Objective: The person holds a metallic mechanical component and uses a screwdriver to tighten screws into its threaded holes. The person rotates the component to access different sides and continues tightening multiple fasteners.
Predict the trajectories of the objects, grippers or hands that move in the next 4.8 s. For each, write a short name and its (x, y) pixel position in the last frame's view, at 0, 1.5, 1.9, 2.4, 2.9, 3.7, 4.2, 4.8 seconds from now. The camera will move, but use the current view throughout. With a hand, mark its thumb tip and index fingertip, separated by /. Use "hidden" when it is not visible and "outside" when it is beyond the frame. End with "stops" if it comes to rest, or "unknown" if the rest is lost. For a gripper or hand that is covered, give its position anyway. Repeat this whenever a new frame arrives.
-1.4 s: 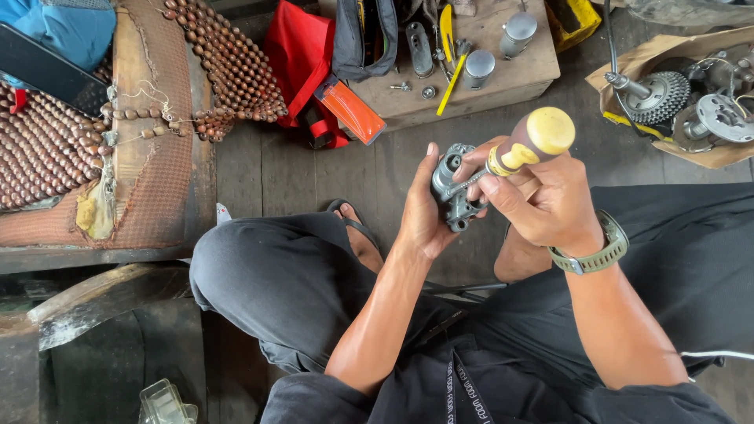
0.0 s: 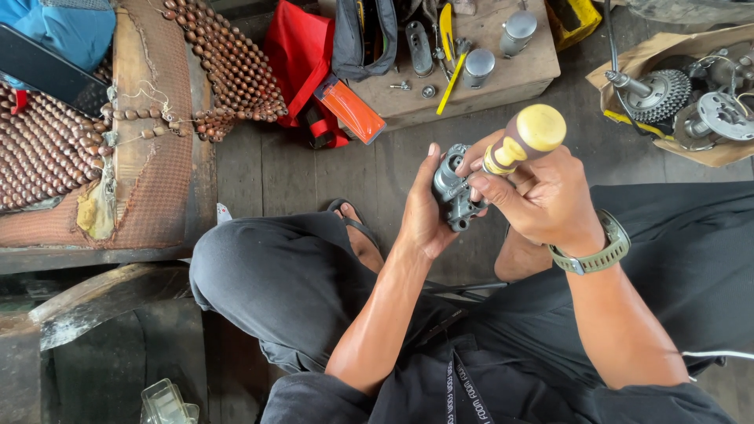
grey metal carburetor body: (456, 188) (452, 186) (443, 180) (440, 174) (426, 164) (434, 171) (418, 166) (448, 181)
yellow and brown screwdriver: (507, 154) (514, 156) (515, 156) (522, 146) (520, 146) (531, 169) (527, 162) (532, 170)
left hand: (441, 147)/(469, 151) (437, 146)/(462, 146) (419, 143)/(442, 142) (414, 145)/(433, 134) (403, 143)/(406, 123) (410, 147)/(419, 133) (401, 150)/(404, 133) (426, 143)/(449, 145)
right hand: (473, 177)/(470, 165) (465, 177)/(475, 163) (467, 172)/(466, 164) (480, 163)/(497, 128) (508, 159)/(511, 144) (559, 144)/(562, 134) (558, 118)/(575, 158) (560, 154)/(561, 138)

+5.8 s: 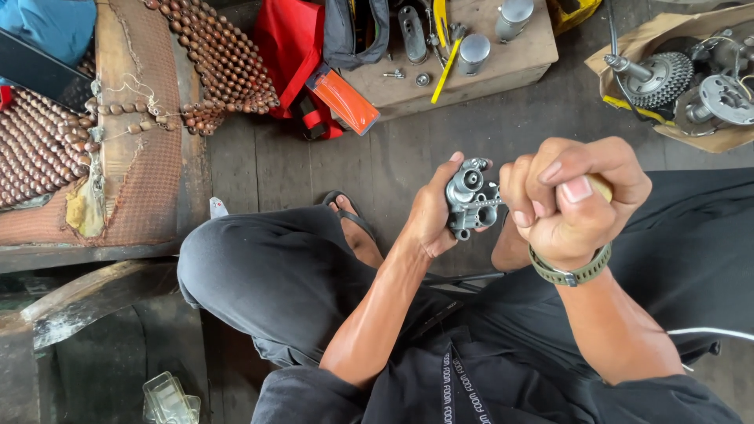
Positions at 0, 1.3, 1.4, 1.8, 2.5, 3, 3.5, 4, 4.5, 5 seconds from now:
grey metal carburetor body: (472, 198) (473, 192) (469, 191) (461, 191) (476, 204) (480, 213) stops
yellow and brown screwdriver: (549, 196) (548, 193) (548, 192) (542, 201) (587, 189) (594, 201) (594, 205) (593, 206) (592, 209) (589, 204)
left hand: (460, 151)/(493, 168) (451, 152)/(483, 158) (448, 152)/(479, 155) (446, 152)/(480, 154) (466, 159)/(503, 169) (477, 163)/(513, 182) (482, 164)/(518, 187) stops
right hand: (564, 176)/(553, 180) (584, 160)/(570, 166) (580, 160)/(575, 170) (568, 210)/(524, 196) (678, 204)/(619, 174) (650, 229)/(603, 196) (642, 232)/(592, 202) (649, 228)/(586, 205) (640, 234)/(582, 210) (637, 219)/(579, 195)

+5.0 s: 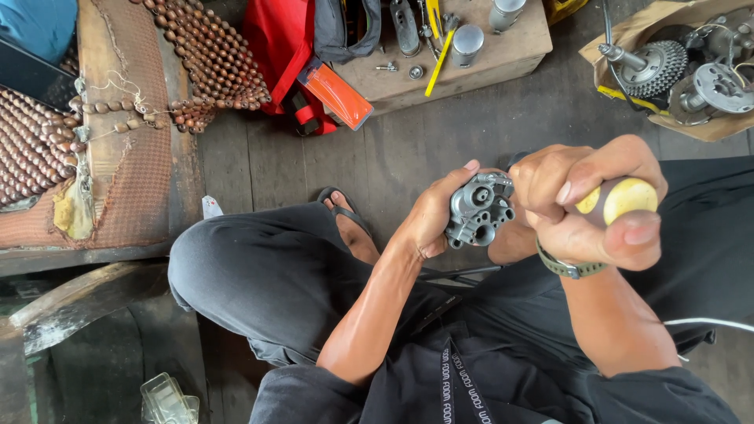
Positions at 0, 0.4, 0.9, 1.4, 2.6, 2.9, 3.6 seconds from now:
grey metal carburetor body: (477, 210) (477, 209) (470, 190) (426, 156) (423, 168) stops
yellow and brown screwdriver: (584, 198) (579, 201) (585, 138) (504, 105) (457, 164) (460, 174) (460, 174)
left hand: (476, 160)/(509, 179) (474, 162)/(506, 181) (459, 148)/(487, 157) (416, 126)/(420, 134) (422, 165)/(407, 167) (413, 164)/(404, 166) (420, 81)/(409, 57)
right hand: (633, 213)/(575, 189) (622, 218)/(566, 196) (635, 133)/(604, 117) (494, 105)/(503, 72) (448, 167)/(465, 150) (436, 105)/(438, 88) (425, 88)/(426, 77)

